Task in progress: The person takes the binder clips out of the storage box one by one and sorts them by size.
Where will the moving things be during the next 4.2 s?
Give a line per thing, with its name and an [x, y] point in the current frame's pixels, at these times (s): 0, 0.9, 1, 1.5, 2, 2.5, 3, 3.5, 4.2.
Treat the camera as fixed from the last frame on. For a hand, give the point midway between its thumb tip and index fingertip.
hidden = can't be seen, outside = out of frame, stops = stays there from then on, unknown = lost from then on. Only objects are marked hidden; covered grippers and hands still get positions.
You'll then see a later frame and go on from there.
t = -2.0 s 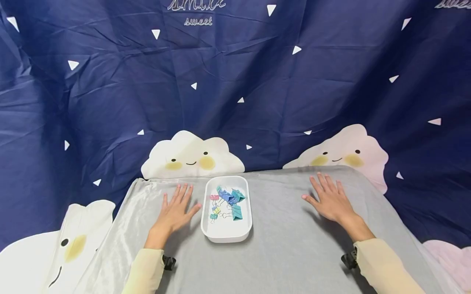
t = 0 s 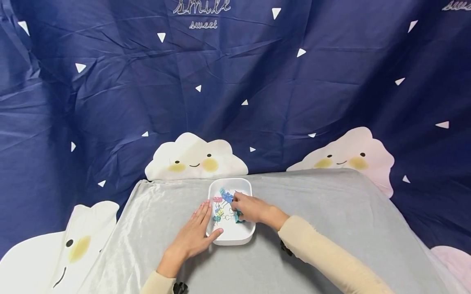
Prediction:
large teal binder clip: [238, 216] [239, 216] [239, 214] [239, 210] [243, 202] [254, 193] [268, 188] [274, 185] [271, 185]
right hand: [243, 216] [244, 211] [244, 210] [244, 206] [251, 197] [263, 189] [277, 184] [284, 182] [280, 181]

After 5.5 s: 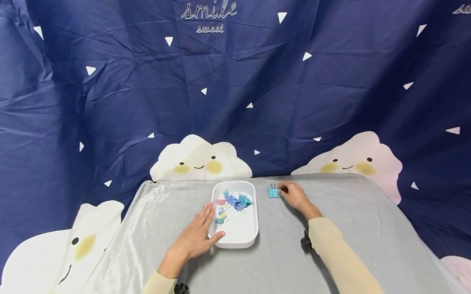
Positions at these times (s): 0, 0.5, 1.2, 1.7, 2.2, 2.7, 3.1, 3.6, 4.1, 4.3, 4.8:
right hand: [283, 190] [286, 187] [272, 180] [255, 180] [240, 187] [234, 194] [238, 199] [241, 207] [240, 205] [237, 202] [236, 199]

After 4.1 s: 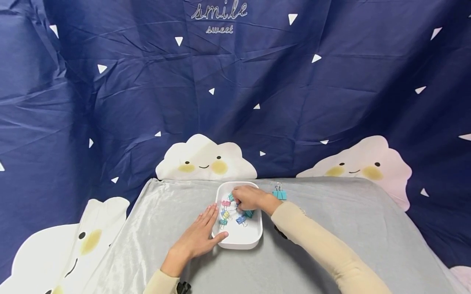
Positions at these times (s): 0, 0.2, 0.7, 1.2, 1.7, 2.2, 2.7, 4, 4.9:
large blue binder clip: [238, 204] [238, 205] [237, 206] [234, 202] [235, 198] [242, 194] [249, 190] [286, 186] [296, 190]
right hand: [244, 206] [241, 203] [240, 200] [238, 196] [241, 192] [249, 188] [256, 185] [295, 182] [306, 187]

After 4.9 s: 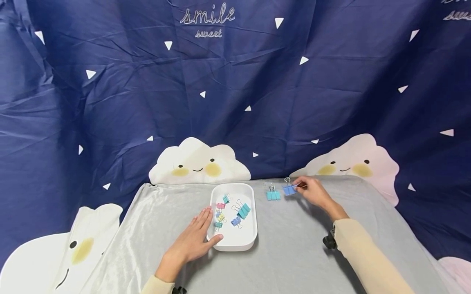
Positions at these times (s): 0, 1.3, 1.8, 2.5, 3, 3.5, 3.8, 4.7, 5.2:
right hand: [299, 186] [301, 191] [300, 186] [282, 179] [257, 184] [240, 202] [244, 213] [249, 218] [249, 209]

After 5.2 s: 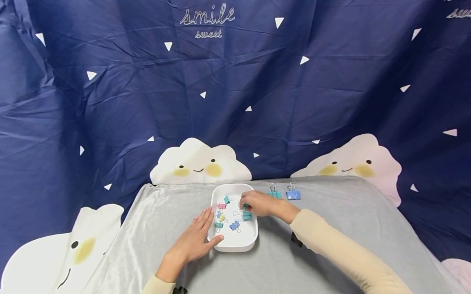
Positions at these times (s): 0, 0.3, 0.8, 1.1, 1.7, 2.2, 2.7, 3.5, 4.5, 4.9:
large teal binder clip: [247, 215] [246, 212] [246, 207] [248, 204] [260, 196] [274, 189] [290, 188] [307, 189] [313, 191] [312, 193]
right hand: [250, 209] [249, 207] [251, 202] [253, 200] [266, 191] [283, 184] [298, 183] [316, 185] [323, 187] [322, 189]

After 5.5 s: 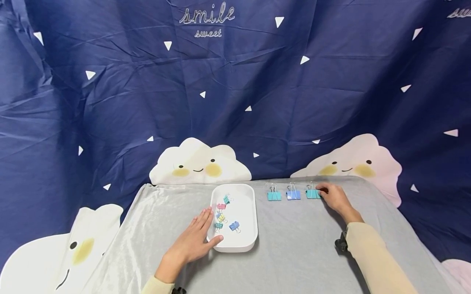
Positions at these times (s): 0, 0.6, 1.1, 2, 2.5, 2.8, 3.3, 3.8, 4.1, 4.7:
right hand: [322, 190] [322, 190] [315, 179] [268, 178] [243, 185] [234, 189] [230, 192] [227, 202] [228, 212] [235, 209]

